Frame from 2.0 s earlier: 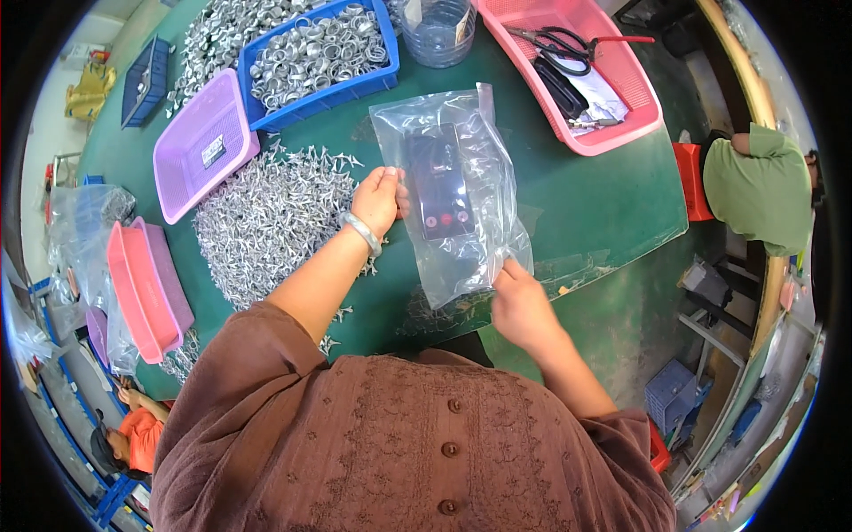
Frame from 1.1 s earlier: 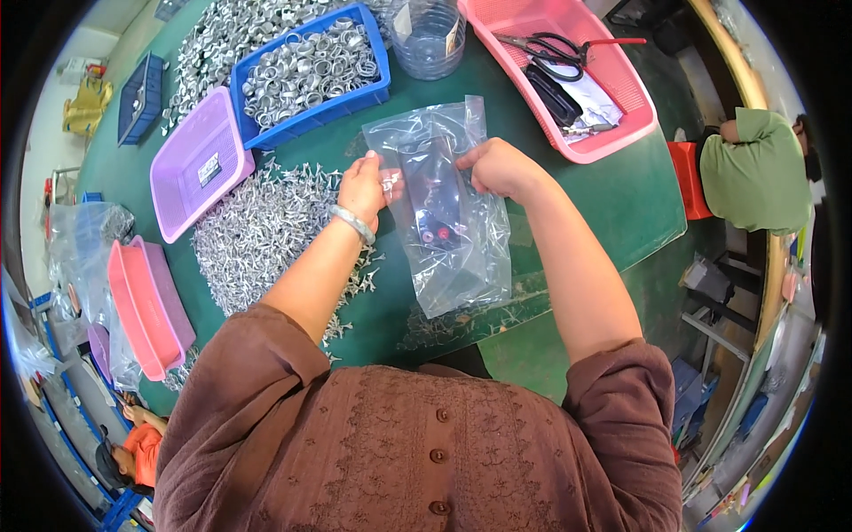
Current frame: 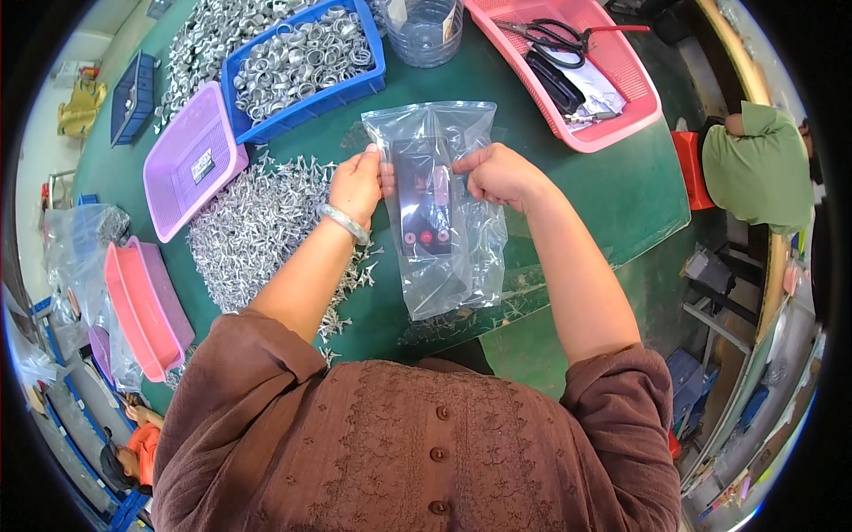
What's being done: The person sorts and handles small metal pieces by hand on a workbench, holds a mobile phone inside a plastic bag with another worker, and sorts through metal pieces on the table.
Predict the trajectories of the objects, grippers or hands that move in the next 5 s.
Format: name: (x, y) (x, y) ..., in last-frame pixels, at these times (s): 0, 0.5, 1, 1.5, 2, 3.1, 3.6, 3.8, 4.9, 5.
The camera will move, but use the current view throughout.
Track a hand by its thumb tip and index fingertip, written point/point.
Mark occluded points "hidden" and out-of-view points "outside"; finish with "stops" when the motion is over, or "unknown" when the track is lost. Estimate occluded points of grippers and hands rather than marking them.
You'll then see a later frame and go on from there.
clear plastic bag with mobile phone: (439, 209) (440, 207) (437, 220) (440, 233) stops
left hand: (374, 145)/(390, 156) (383, 140)/(391, 156) (382, 143)/(395, 159) (352, 163)/(360, 160) (216, 256)/(229, 243) (291, 372)/(282, 366) (290, 368)/(291, 365) (303, 368)/(301, 360) (279, 353)/(275, 351) (284, 352)/(279, 348)
right hand: (481, 192)/(454, 172) (476, 189)/(451, 170) (481, 206)/(458, 186) (532, 210)/(514, 201) (546, 227)/(537, 208) (427, 332)/(419, 325) (343, 346)/(331, 335) (333, 355)/(319, 345) (317, 337)/(306, 331) (311, 341)/(300, 336)

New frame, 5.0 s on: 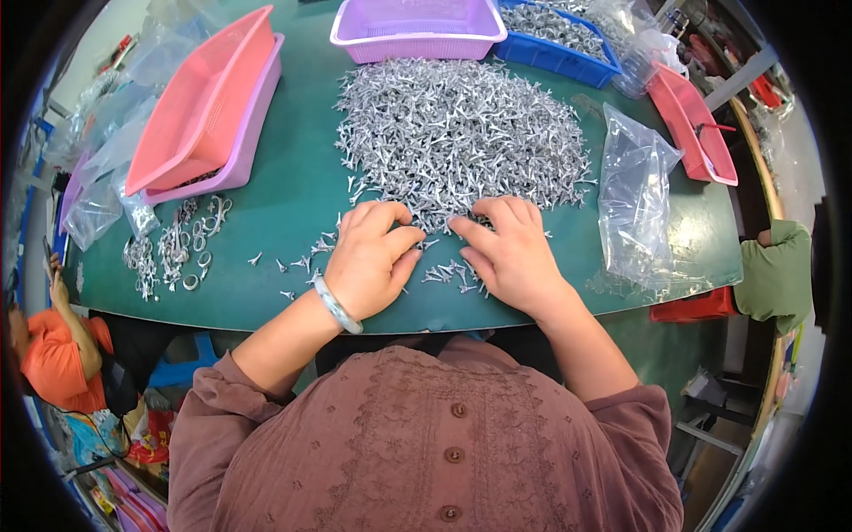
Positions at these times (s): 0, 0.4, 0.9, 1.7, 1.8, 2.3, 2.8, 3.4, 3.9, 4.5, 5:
left hand: (411, 253)/(419, 238) (420, 249)/(427, 240) (425, 258)/(430, 242) (432, 243)/(446, 216) (423, 238)/(435, 211) (439, 229)/(461, 211) (446, 222)/(472, 207) (444, 206)/(457, 199) (458, 202)/(463, 196) (465, 220)/(467, 214) (458, 234)/(462, 228)
right hand: (472, 250)/(468, 231) (476, 248)/(471, 234) (480, 245)/(480, 234) (487, 240)/(479, 221) (497, 239)/(493, 223) (522, 231)/(514, 213) (539, 236)/(529, 221) (541, 235)/(535, 224) (542, 237)/(537, 225) (542, 236)/(539, 224) (501, 245)/(501, 241)

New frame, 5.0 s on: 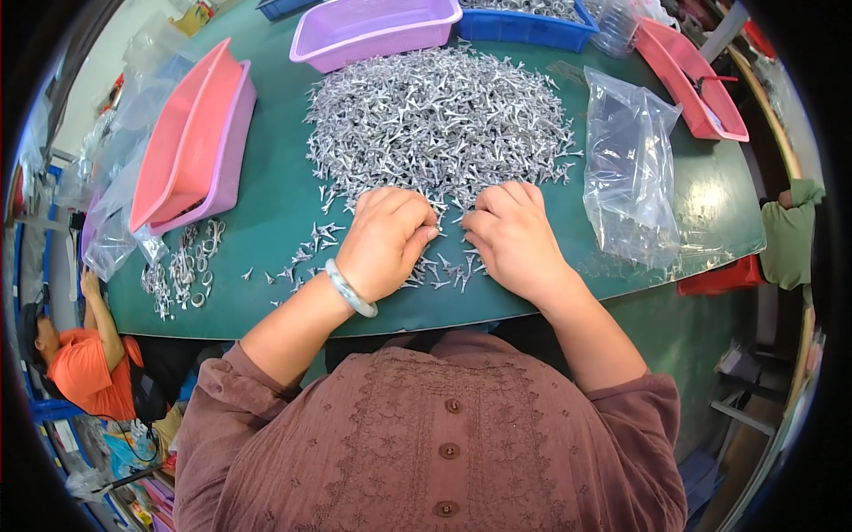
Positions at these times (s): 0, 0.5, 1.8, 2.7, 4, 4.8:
small silver metal piece: (438, 230) (450, 234) (458, 235) (446, 228) hidden hidden
left hand: (427, 230)/(429, 224) (441, 236)/(441, 228) (456, 245)/(463, 226) (446, 236)/(451, 225) (423, 157)/(425, 143) (433, 191)/(423, 176)
right hand: (478, 236)/(478, 232) (480, 237)/(471, 226) (470, 237)/(468, 234) (475, 224)/(473, 215) (497, 149)/(479, 139) (466, 177)/(459, 165)

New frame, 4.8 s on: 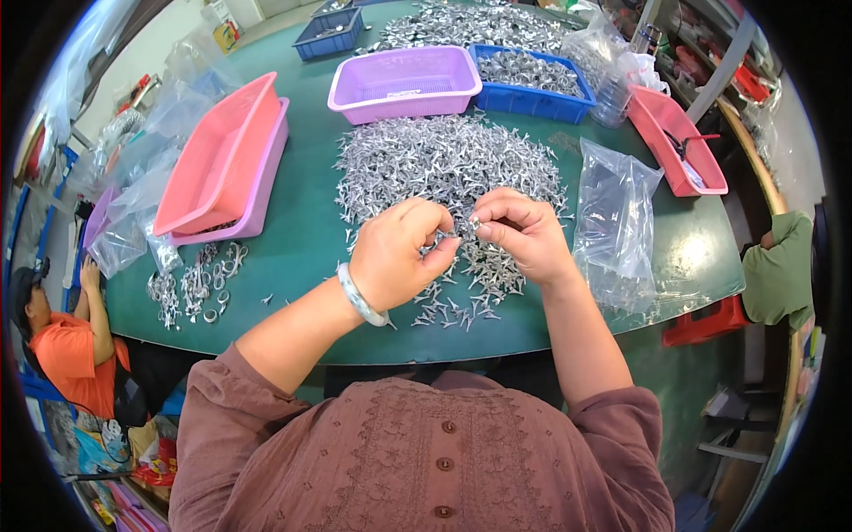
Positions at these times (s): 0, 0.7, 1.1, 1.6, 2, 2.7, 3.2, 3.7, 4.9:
small silver metal piece: (450, 235) (389, 257) hidden hidden hidden hidden hidden hidden hidden
small silver metal piece: (474, 223) (399, 254) hidden hidden hidden hidden hidden hidden hidden
small silver metal piece: hidden hidden hidden hidden hidden (381, 212) (385, 220) (389, 220) (380, 234)
small silver metal piece: hidden hidden hidden hidden (420, 197) (401, 209) (397, 218) (401, 219) (384, 233)
left hand: (452, 242)/(447, 229) (398, 263)/(390, 253) (356, 252)/(354, 243) (381, 209)/(379, 180) (363, 211)/(363, 204) (369, 208)/(383, 201) (374, 214)/(385, 210) (379, 215)/(392, 207) (376, 212)/(397, 217)
right hand: (480, 233)/(474, 223) (403, 264)/(399, 259) (408, 188)/(398, 171) (421, 208)/(409, 205) (424, 205)/(424, 194) (411, 202)/(408, 200) (408, 207)/(401, 209) (409, 205)/(402, 209) (394, 231)/(387, 223)

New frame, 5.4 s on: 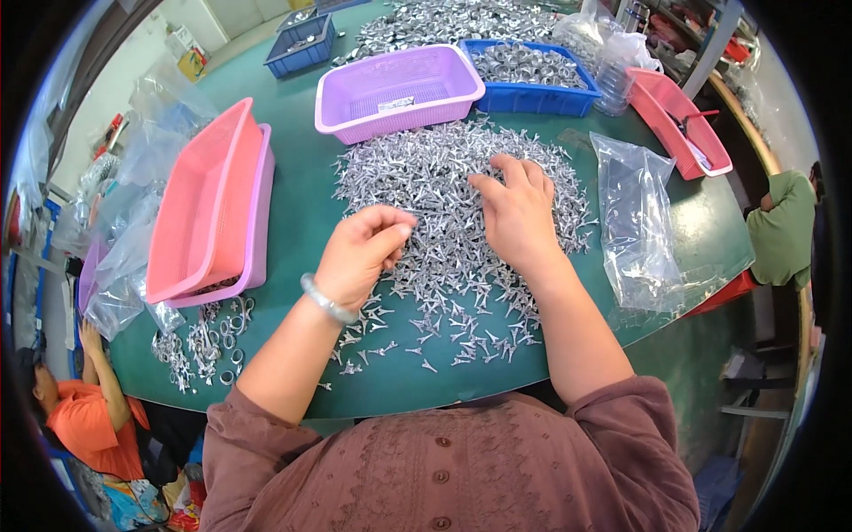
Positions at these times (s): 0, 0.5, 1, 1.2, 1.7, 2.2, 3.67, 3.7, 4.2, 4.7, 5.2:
small silver metal piece: hidden hidden hidden hidden (429, 224) (412, 261) hidden hidden hidden hidden hidden
left hand: (406, 230)/(413, 225) (448, 208)/(444, 190) (436, 183)/(425, 191) (411, 172)/(412, 184) (416, 205)/(430, 217) (401, 226)/(419, 228) (437, 235)/(443, 232) (437, 240)/(443, 236) (469, 228)/(459, 215) (467, 229)/(460, 214) (471, 221)/(467, 212)
right hand: (492, 200)/(477, 181) (483, 196)/(482, 187) (477, 195)/(472, 180) (467, 201)/(464, 172) (451, 230)/(445, 197) (433, 255)/(422, 236) (498, 205)/(494, 194) (495, 206)/(493, 198) (492, 216)/(480, 196) (490, 219)/(489, 202) (494, 216)/(491, 202)

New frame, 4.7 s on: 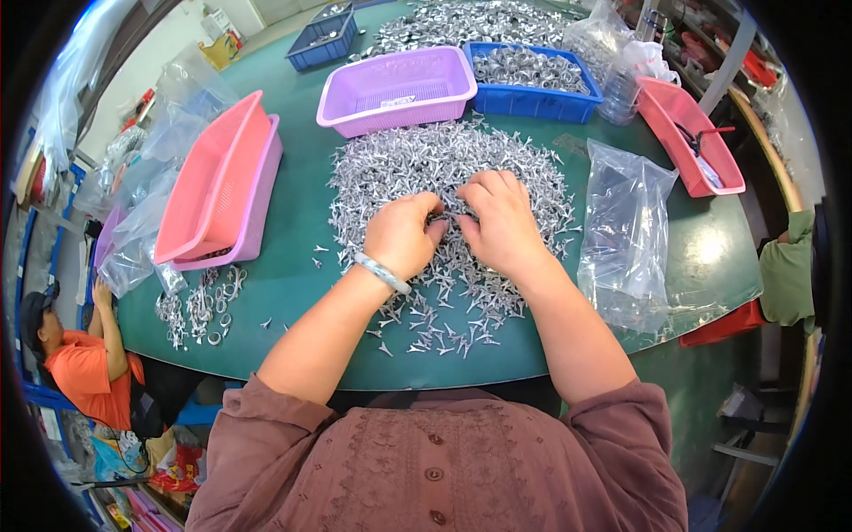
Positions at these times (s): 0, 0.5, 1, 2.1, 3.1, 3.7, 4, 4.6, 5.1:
small silver metal piece: hidden hidden (440, 215) (420, 224) hidden hidden hidden hidden hidden
small silver metal piece: hidden hidden hidden hidden hidden hidden hidden (478, 183) (453, 204)
left hand: (443, 224)/(436, 209) (445, 216)/(441, 207) (430, 211)/(429, 212) (423, 237)/(421, 228) (428, 220)/(428, 209) (444, 218)/(439, 209) (438, 218)/(432, 215) (428, 204)/(423, 207) (425, 221)/(440, 203)
right hand: (464, 216)/(463, 199) (467, 213)/(464, 199) (450, 224)/(453, 211) (438, 239)/(443, 213) (462, 218)/(462, 204) (472, 218)/(465, 202) (471, 209)/(470, 197) (485, 190)/(483, 178) (469, 197)/(461, 185)

